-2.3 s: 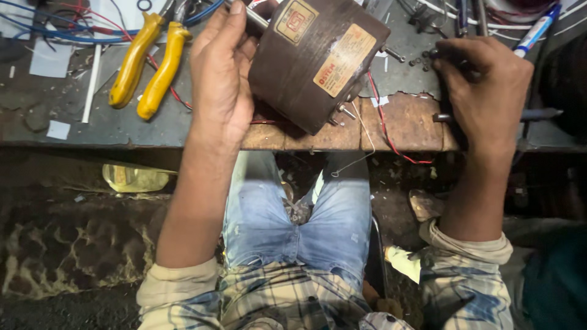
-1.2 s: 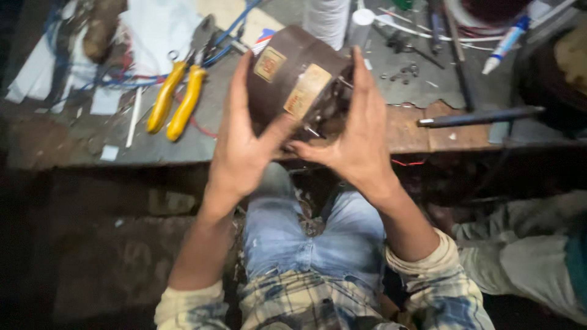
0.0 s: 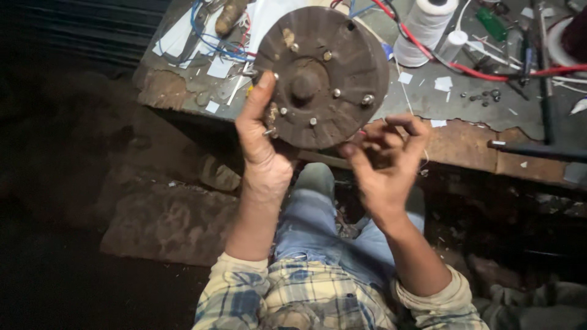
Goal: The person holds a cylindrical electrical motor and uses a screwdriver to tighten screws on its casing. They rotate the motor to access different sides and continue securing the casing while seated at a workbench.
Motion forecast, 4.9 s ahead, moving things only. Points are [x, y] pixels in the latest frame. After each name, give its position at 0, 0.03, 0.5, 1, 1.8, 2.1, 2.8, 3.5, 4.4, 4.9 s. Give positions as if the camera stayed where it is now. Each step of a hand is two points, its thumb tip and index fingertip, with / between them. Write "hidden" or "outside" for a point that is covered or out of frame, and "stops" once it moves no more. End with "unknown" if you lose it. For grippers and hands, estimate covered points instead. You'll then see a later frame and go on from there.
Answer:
brown cylindrical electric motor: [321, 78] [321, 79] [326, 116] [340, 136] [362, 133] [366, 150] [361, 155] [362, 159] [380, 169] [380, 170]
left hand: [262, 78]/[283, 69] [263, 79]/[285, 70] [266, 116]/[289, 84] [307, 162]/[299, 78] [348, 164]/[314, 96] [333, 180]/[312, 106] [310, 198]/[306, 116] [344, 200]/[319, 129] [358, 196]/[330, 131] [351, 203]/[333, 139]
right hand: [349, 146]/[390, 121] [353, 148]/[389, 127] [375, 179]/[401, 137] [384, 169]/[399, 146] [444, 161]/[449, 159] [459, 196]/[467, 194] [427, 199]/[442, 192] [408, 201]/[438, 194] [449, 237]/[470, 222] [422, 234]/[442, 243]

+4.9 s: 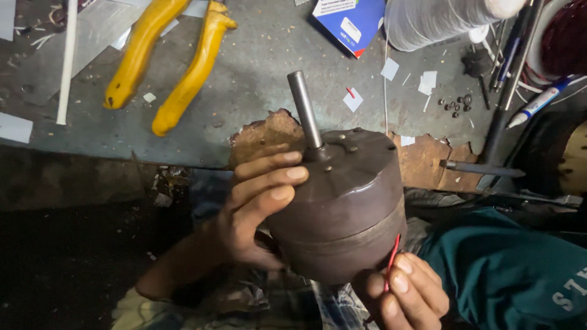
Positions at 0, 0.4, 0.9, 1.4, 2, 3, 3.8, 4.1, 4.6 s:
brown cylindrical electric motor: [338, 204] [329, 204] [312, 184] [344, 133] [370, 140] [348, 125] [332, 109] [328, 112] [317, 112]
left hand: [311, 269]/[288, 191] [289, 269]/[272, 187] [307, 242]/[256, 166] [265, 199]/[220, 99] [361, 193]/[374, 193] [317, 138]/[307, 139] [243, 81]/[238, 78] [239, 92]/[235, 96] [226, 102]/[223, 95]
right hand: [371, 269]/[393, 292] [355, 272]/[374, 295] [266, 258]/[298, 209] [283, 194]/[438, 141] [307, 214]/[438, 140] [275, 184]/[428, 117] [247, 187]/[463, 134] [244, 196]/[472, 122] [238, 187]/[424, 105]

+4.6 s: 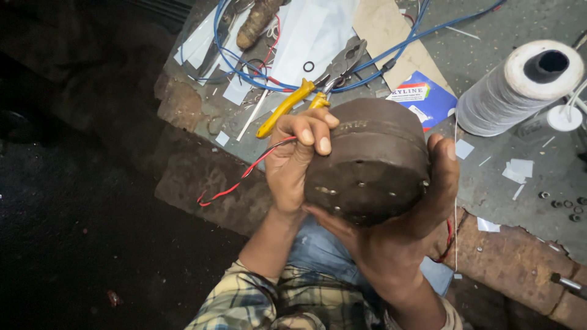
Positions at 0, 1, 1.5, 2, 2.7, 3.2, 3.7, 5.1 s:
brown cylindrical electric motor: [367, 160] [392, 165] [403, 172] [400, 187] [401, 185] [397, 178] stops
left hand: [308, 141]/[311, 140] [366, 160]/[360, 154] [379, 180]/[375, 177] [391, 279]/[369, 192] [409, 238]/[366, 141] [394, 243]/[345, 141] [382, 248]/[343, 144] [406, 244]/[349, 128]
right hand: [305, 205]/[448, 162] [341, 215]/[495, 182] [354, 223]/[505, 189] [342, 230]/[487, 188] outside [584, 226]/outside outside [524, 138]/outside

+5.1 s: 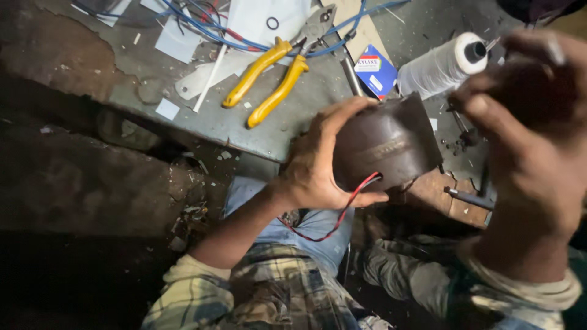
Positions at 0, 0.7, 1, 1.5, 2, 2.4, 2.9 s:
brown cylindrical electric motor: [385, 144] [384, 150] [384, 149] [372, 152] [367, 144] stops
thin metal screwdriver: [553, 51] [378, 59] [365, 65] hidden hidden hidden [336, 90]
left hand: [385, 197]/[355, 103] [387, 203]/[362, 108] [379, 202]/[354, 111] [360, 198]/[328, 111] [355, 190]/[325, 104] [358, 190]/[330, 105] [354, 190]/[321, 106]
right hand: [468, 110]/[522, 53] [382, 91]/[372, 9] [363, 77]/[359, 40] [325, 76]/[329, 52] unknown

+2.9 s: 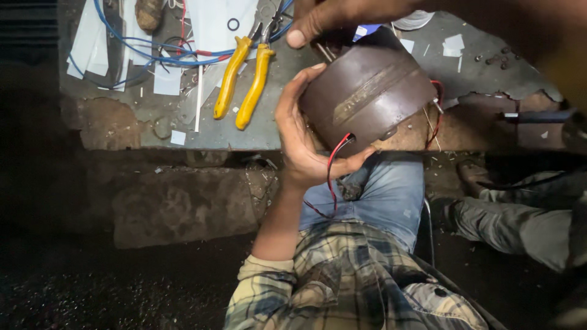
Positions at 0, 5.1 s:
brown cylindrical electric motor: [367, 93] [368, 82]
right hand: [294, 48]/[309, 49] [321, 134]/[413, 77]

